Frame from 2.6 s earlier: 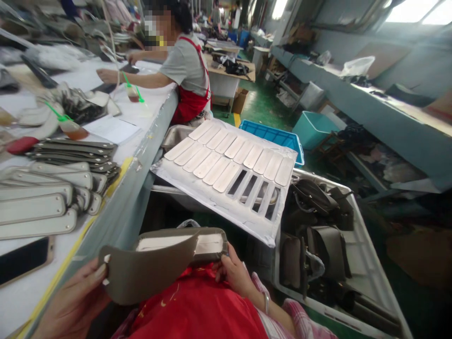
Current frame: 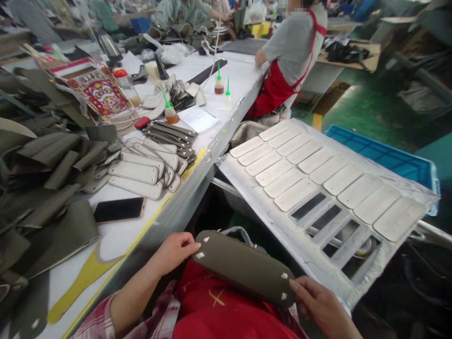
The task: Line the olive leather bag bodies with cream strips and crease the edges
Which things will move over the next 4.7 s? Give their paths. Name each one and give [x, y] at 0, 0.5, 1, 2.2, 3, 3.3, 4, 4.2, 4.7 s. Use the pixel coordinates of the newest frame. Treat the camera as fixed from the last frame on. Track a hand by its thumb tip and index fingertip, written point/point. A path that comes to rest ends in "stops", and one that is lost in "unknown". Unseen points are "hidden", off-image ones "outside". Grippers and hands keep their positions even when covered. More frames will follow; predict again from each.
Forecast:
olive leather bag body: [244, 262] [245, 273] [244, 278] [244, 279] [244, 276] [244, 276] [243, 273] [239, 269] [232, 265]
olive studded base strip: [244, 267] [242, 267] [243, 271] [244, 274] [243, 272] [243, 272] [243, 268] [239, 264] [232, 260]
left hand: [201, 243]/[192, 252] [212, 249]/[211, 228] [282, 312]/[289, 269] [287, 308]/[294, 276] [288, 319]/[303, 289] [288, 326]/[292, 305] [189, 248]/[187, 248] [193, 239]/[189, 249] [195, 239]/[191, 246]
right hand: [290, 281]/[294, 297] [297, 286]/[300, 298] [300, 291]/[305, 304] [299, 294]/[306, 306] [294, 289]/[302, 297] [294, 290]/[302, 298] [263, 273]/[271, 241] [207, 279]/[217, 232] [202, 265]/[209, 231]

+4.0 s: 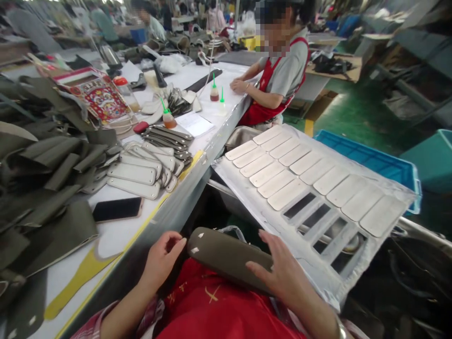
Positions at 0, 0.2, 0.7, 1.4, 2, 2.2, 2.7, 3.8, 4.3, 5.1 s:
olive leather bag body: [233, 262] [230, 258] [223, 255] [223, 254] [224, 254] [225, 251] [226, 257] [229, 262] [228, 264] [226, 267]
olive studded base strip: [233, 257] [230, 254] [223, 251] [223, 250] [224, 250] [225, 248] [226, 252] [230, 256] [229, 257] [227, 259]
left hand: [184, 241]/[181, 242] [187, 232]/[184, 243] [189, 233]/[185, 240] [191, 233]/[185, 240] [192, 235]/[187, 233] [191, 235]/[187, 233] [193, 234]/[189, 233] [221, 274]/[226, 238] [222, 273]/[226, 240] [197, 267]/[211, 242]
right hand: [250, 261]/[259, 232] [200, 269]/[209, 226] [196, 257]/[203, 226] [196, 258]/[204, 226] [191, 258]/[201, 225] [192, 254]/[200, 227] [197, 250]/[205, 225] [231, 281]/[237, 240] [233, 282]/[236, 243] [248, 293]/[242, 256]

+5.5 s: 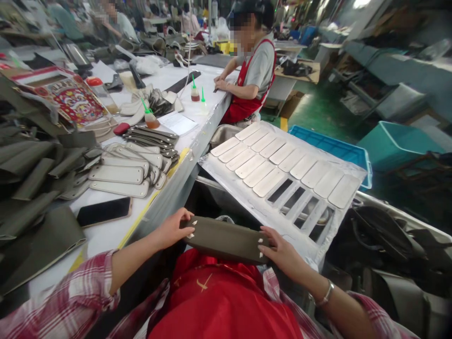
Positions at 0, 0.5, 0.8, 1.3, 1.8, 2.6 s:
left hand: [193, 228]/[192, 221] [195, 229]/[199, 217] [193, 230]/[198, 217] [199, 233]/[204, 217] [202, 239]/[207, 219] [200, 230]/[206, 217]
right hand: [261, 246]/[257, 230] [257, 243]/[251, 232] [259, 248]/[253, 239] [253, 253]/[252, 230] [205, 244]/[212, 225] [229, 233]/[229, 227]

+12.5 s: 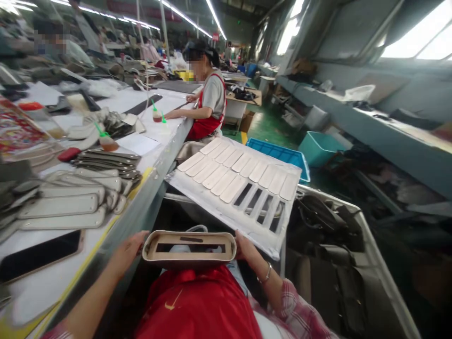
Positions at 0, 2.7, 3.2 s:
right hand: [238, 231]/[232, 245] [246, 171]/[247, 175] [252, 164]/[249, 167]

